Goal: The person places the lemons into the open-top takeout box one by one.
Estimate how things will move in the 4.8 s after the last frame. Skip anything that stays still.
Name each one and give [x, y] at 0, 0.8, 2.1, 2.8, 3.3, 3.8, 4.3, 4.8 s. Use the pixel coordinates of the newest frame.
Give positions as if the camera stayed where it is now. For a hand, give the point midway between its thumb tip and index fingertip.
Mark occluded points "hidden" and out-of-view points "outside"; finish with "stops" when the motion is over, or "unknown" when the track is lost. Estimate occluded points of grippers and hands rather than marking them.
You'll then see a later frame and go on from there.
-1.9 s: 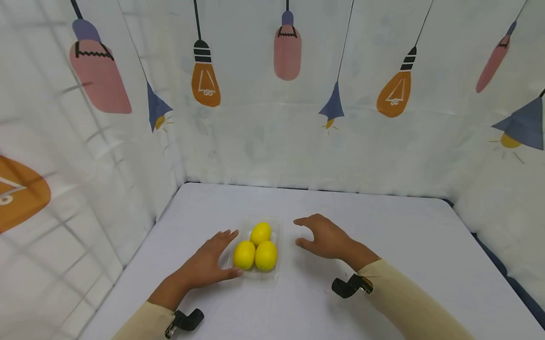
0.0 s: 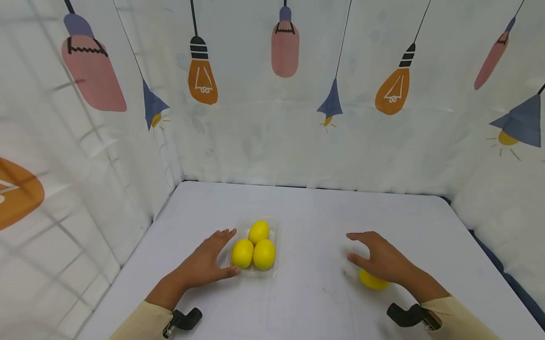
yellow lemon: [374, 279] [374, 279] [373, 270] [372, 273] [369, 270] [357, 260] [348, 252] [335, 244]
right hand: [341, 249] [361, 258] [364, 272] [365, 275] [360, 273] [350, 262] [341, 252] [327, 245]

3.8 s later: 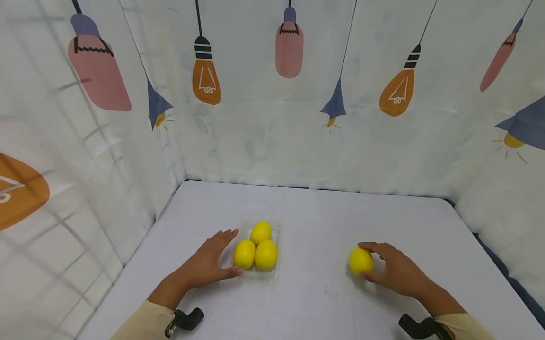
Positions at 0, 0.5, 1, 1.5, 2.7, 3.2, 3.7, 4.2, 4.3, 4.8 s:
yellow lemon: [361, 263] [352, 253] [339, 245] [324, 236] [299, 230] [291, 228] [282, 227] [276, 227] stops
right hand: [352, 263] [344, 254] [330, 246] [315, 238] [289, 231] [280, 229] [271, 227] [264, 226] stops

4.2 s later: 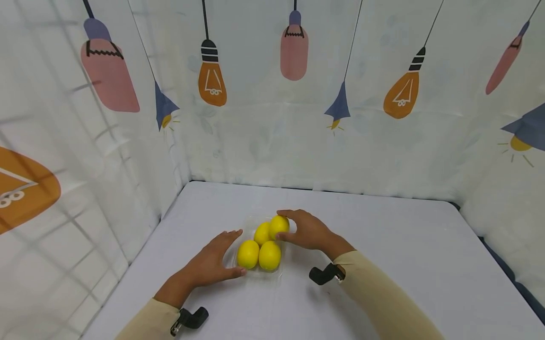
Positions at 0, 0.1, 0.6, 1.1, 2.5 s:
right hand: [268, 227] [267, 227] [265, 226] [265, 230] [285, 235]

